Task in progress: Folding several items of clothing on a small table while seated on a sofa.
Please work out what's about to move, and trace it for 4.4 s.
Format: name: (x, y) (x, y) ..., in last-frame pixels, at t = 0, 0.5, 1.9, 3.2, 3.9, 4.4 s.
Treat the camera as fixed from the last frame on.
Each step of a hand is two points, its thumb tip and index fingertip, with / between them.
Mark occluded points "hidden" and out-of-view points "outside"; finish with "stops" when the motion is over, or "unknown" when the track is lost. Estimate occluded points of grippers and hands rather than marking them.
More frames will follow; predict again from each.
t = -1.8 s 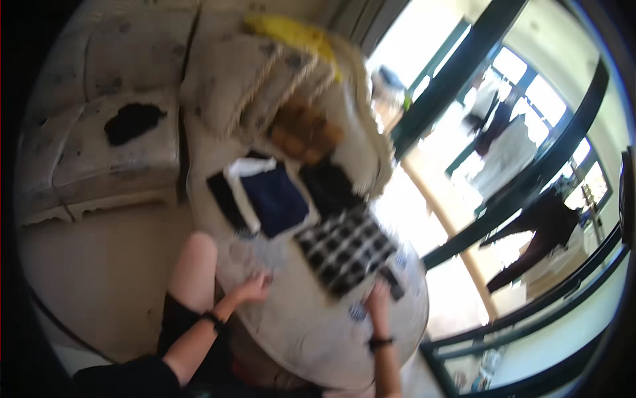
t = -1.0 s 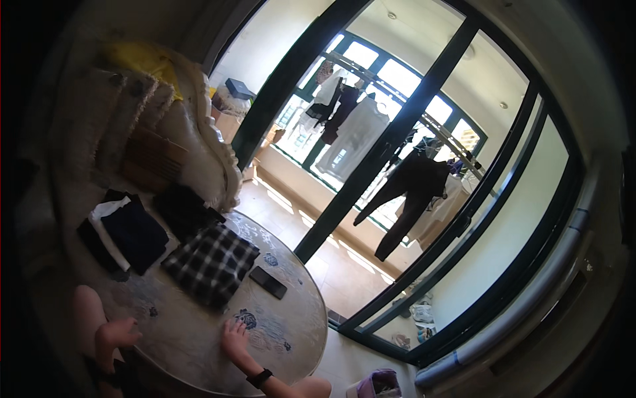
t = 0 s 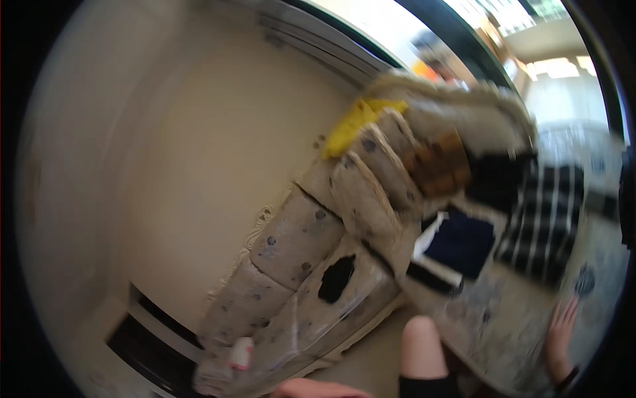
navy T-shirt with dog print: (460, 242) (460, 242) (495, 353) (453, 336) (509, 340) (510, 336)
left hand: outside (426, 377)/(430, 374) (475, 378)/(488, 367) (413, 349)/(427, 330) (470, 358)/(472, 337) (495, 346)/(486, 330)
right hand: (554, 328)/(565, 304) (550, 327)/(558, 304) (518, 329)/(515, 329) outside (532, 344)/(532, 335) (546, 339)/(547, 329)

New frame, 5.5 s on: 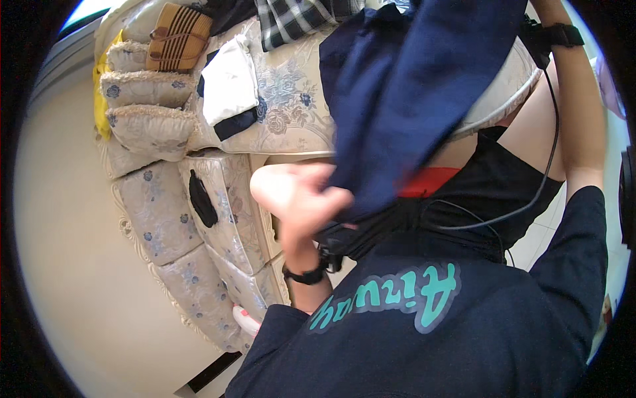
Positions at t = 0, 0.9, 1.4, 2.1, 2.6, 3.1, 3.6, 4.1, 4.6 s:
navy T-shirt with dog print: (412, 95) (403, 98) (398, 124) (337, 79) (323, 41) (317, 52) (356, 48) (357, 53) (380, 59)
left hand: (341, 197)/(334, 190) (355, 127)/(366, 142) (355, 137)/(318, 111) (202, 117)/(173, 102) (284, 107)/(250, 104) (299, 143)/(267, 135) (278, 169)/(280, 176) (266, 168)/(265, 166) (287, 110)/(283, 101)
right hand: outside (393, 171)/(394, 149) (407, 146)/(400, 140) outside outside (390, 50)/(333, 37) (472, 43)/(472, 42) (450, 144)/(460, 133) (455, 156)/(457, 153)

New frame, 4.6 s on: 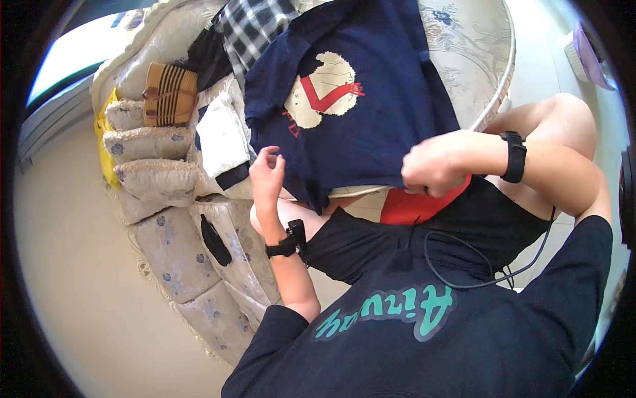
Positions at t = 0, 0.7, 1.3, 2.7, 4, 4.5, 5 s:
navy T-shirt with dog print: (353, 104) (362, 97) (351, 91) (354, 96) (350, 89) (350, 87) (356, 90)
left hand: (280, 157)/(276, 148) (272, 108)/(265, 93) (217, 100)/(218, 99) (263, 101)/(258, 97) (257, 108)/(244, 111) (219, 91)/(214, 92) (273, 138)/(254, 140)
right hand: (433, 188)/(436, 184) outside outside outside outside outside outside

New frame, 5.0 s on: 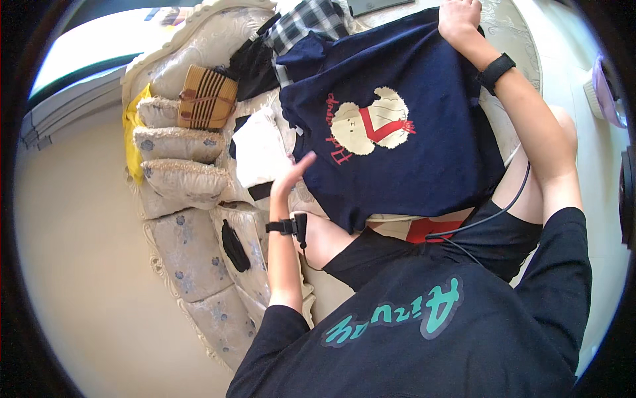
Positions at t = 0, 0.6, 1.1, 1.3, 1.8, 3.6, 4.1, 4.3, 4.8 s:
navy T-shirt with dog print: (393, 121) (386, 128) (390, 136) (384, 139) (369, 153) (384, 127) (384, 128) (385, 127) (384, 135)
left hand: (313, 158)/(291, 157) (330, 216)/(330, 207) (330, 227)/(326, 218) (326, 228)/(329, 217) (320, 243)/(329, 219) (299, 201)/(302, 190) (330, 203)/(309, 191) (327, 204)/(316, 193) (313, 211)/(315, 208)
right hand: (450, 12)/(454, 5) (413, 85)/(386, 65) (402, 214)/(373, 209) (386, 214)/(360, 215) (363, 231)/(360, 228) (364, 162)/(370, 153) (380, 197)/(391, 177) (376, 191)/(395, 188) (393, 222)/(405, 218)

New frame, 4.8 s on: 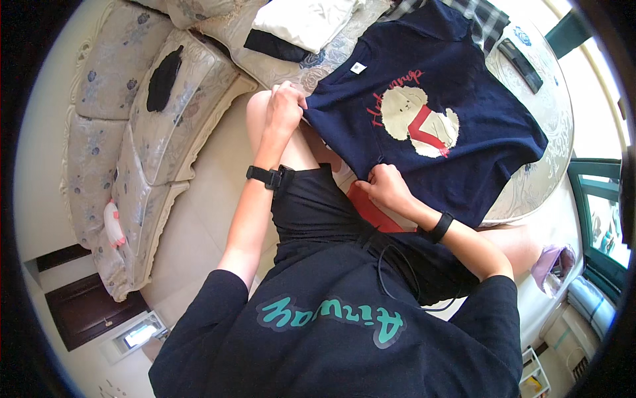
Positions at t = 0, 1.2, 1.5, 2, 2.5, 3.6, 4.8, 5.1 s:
navy T-shirt with dog print: (427, 121) (425, 124) (425, 124) (429, 129) (427, 138) (423, 127) stops
left hand: (296, 107)/(301, 106) (398, 29)/(387, 14) (399, 36)/(395, 30) (391, 47)/(401, 37) (372, 66)/(387, 60) (373, 17)/(369, 4) unknown
right hand: (362, 183)/(372, 188) (458, 42)/(476, 39) (459, 34)/(469, 35) (464, 87)/(454, 73) (454, 117)/(443, 97) (483, 82)/(488, 84) (482, 145)/(496, 131) (493, 184)/(515, 183)

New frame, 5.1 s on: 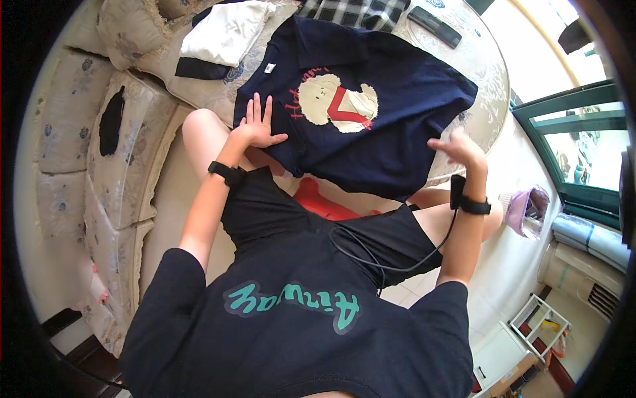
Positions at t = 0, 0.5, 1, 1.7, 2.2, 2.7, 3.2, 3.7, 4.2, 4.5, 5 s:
navy T-shirt with dog print: (353, 109) (355, 110) (360, 107) (360, 102) (365, 105) (364, 102) (360, 100) (342, 109) (341, 95) (342, 94) (329, 103)
right hand: (430, 144)/(454, 138) (413, 177)/(428, 183) (421, 188)/(433, 191) (380, 194)/(400, 195) (385, 214)/(397, 199) (384, 215)/(373, 208) (389, 203)/(390, 199) (382, 228)/(380, 224) (422, 202)/(418, 194) (431, 178)/(416, 167) (447, 185)/(438, 182)

